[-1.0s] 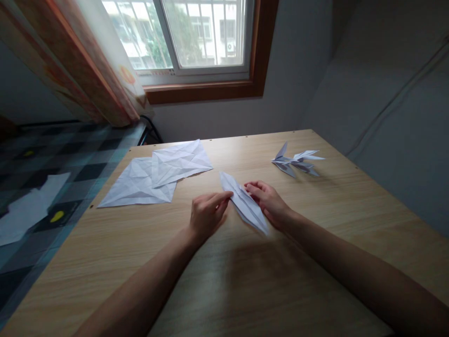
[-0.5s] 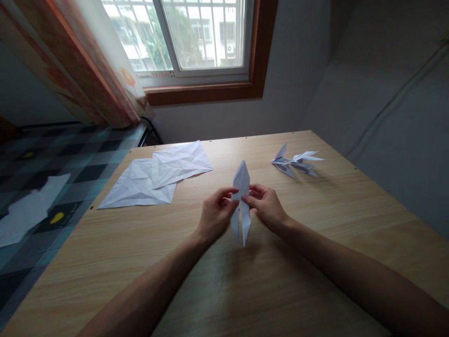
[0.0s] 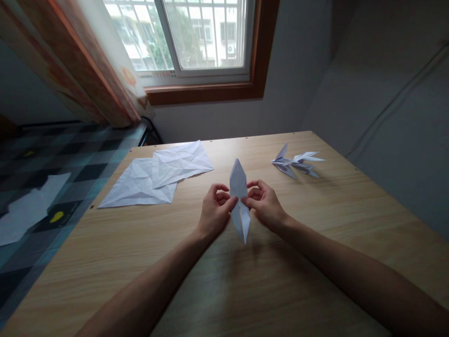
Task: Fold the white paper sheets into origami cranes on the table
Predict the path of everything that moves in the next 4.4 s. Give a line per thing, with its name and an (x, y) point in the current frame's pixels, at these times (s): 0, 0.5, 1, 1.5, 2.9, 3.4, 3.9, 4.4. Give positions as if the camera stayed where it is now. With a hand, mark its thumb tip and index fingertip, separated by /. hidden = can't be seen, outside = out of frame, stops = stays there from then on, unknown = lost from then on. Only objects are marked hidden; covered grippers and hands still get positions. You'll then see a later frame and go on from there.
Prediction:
white paper origami crane: (239, 198) (237, 197) (238, 196) (238, 194) (229, 185) (230, 189) (230, 192) (231, 200)
left hand: (239, 198)/(228, 193) (239, 198)/(225, 189) (236, 197)/(226, 191) (236, 195)/(227, 192) (230, 190)/(233, 201) (237, 197)/(235, 198) stops
right hand: (241, 200)/(248, 189) (239, 201)/(243, 195) (241, 198)/(243, 197) (241, 195)/(244, 196) (242, 201)/(233, 195) (239, 203)/(239, 194) (239, 195)/(239, 200) (239, 194)/(242, 198)

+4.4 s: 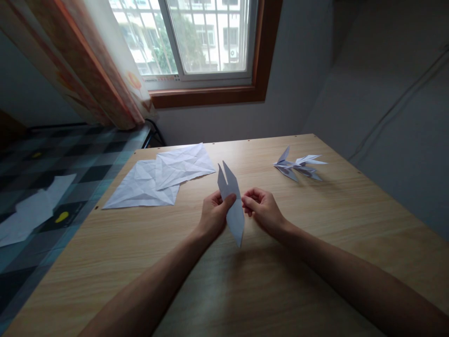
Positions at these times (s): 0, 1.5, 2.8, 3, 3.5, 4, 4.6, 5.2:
white paper origami crane: (233, 202) (241, 229) (239, 205) (243, 201) (244, 202) (244, 203) (242, 202) (239, 198)
left hand: (237, 196)/(236, 199) (222, 187)/(221, 197) (236, 198)/(227, 197) (235, 204)/(238, 197) (235, 207)/(239, 196) (239, 203)/(238, 199) (240, 202)/(230, 200) (241, 199)/(241, 199)
right hand: (241, 196)/(244, 201) (239, 220)/(245, 219) (243, 202)/(250, 191) (247, 198)/(250, 195) (252, 200)/(245, 192) (254, 204)/(246, 196) (244, 201)/(250, 196) (243, 202)/(242, 201)

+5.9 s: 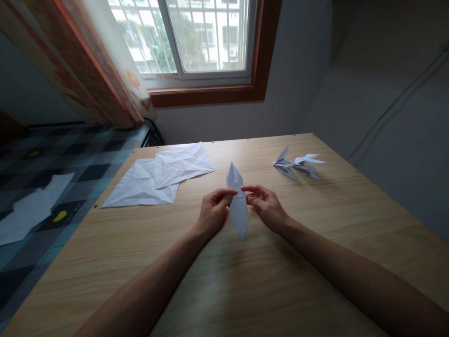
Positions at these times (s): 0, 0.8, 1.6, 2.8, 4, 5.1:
white paper origami crane: (237, 198) (238, 186) (243, 194) (241, 190) (245, 205) (241, 202)
left hand: (234, 196)/(235, 193) (241, 199)/(229, 199) (246, 206)/(239, 198) (242, 201)/(235, 199) (243, 202)/(245, 203) (245, 203)/(242, 204)
right hand: (246, 199)/(243, 191) (241, 202)/(249, 196) (237, 208)/(237, 200) (243, 200)/(252, 192) (253, 201)/(254, 196) (245, 199)/(246, 194)

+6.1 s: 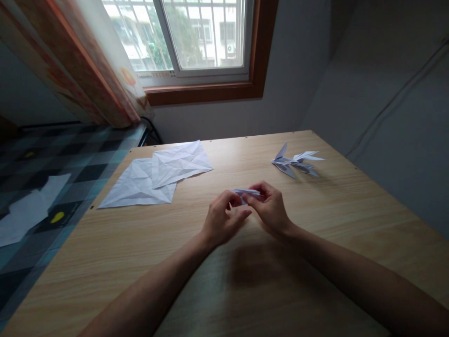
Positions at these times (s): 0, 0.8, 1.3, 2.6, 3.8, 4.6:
white paper origami crane: (245, 195) (241, 200) (242, 196) (240, 182) (281, 159) (283, 163)
creased white paper sheet: (181, 163) (181, 163) (181, 163) (181, 163) (181, 163) (226, 171)
left hand: (247, 208)/(239, 207) (248, 210)/(241, 212) (231, 193)/(230, 203) (213, 180)/(208, 187) (201, 185)/(196, 177) (236, 211)/(237, 203)
right hand: (244, 195)/(249, 194) (243, 212)/(247, 207) (249, 192)/(255, 192) (266, 178)/(267, 175) (282, 170)/(290, 159) (291, 170)/(298, 163)

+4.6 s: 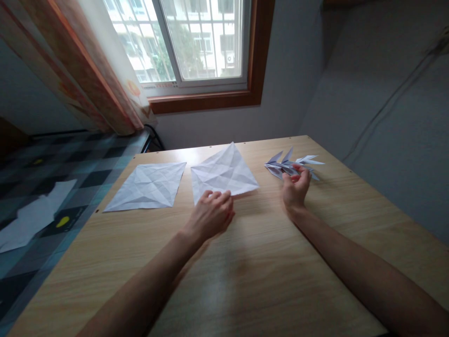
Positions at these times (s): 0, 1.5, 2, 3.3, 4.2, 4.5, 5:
creased white paper sheet: (224, 175) (241, 213) (241, 210) (245, 204) (241, 203) (243, 203) (242, 206)
left hand: (234, 213)/(235, 206) (219, 213)/(210, 186) (220, 210)/(208, 180) unknown
right hand: (285, 174)/(292, 167) (258, 185)/(261, 174) (255, 194)/(254, 188) (272, 203)/(269, 194) (244, 224)/(239, 195) (264, 224)/(258, 196) (265, 227)/(257, 227)

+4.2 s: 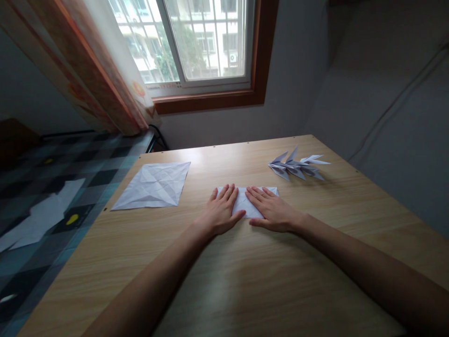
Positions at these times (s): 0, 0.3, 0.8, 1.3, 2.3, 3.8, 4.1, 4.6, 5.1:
creased white paper sheet: (246, 202) (247, 202) (248, 205) (240, 197) (242, 194) (243, 200) (245, 201) (245, 204) (238, 194)
left hand: (244, 212)/(238, 190) (235, 211)/(226, 189) (250, 229)/(250, 216) (243, 214)/(244, 211) (241, 210)/(243, 208) (239, 212)/(246, 199) (241, 215)/(247, 205) (250, 231)/(249, 208) (235, 192)/(233, 201)
right hand: (248, 223)/(244, 194) (268, 223)/(262, 196) (270, 226)/(262, 227) (266, 208)/(260, 198) (267, 218)/(259, 212) (258, 202)/(251, 197) (274, 209)/(265, 207) (273, 202)/(268, 205) (245, 195)/(244, 196)

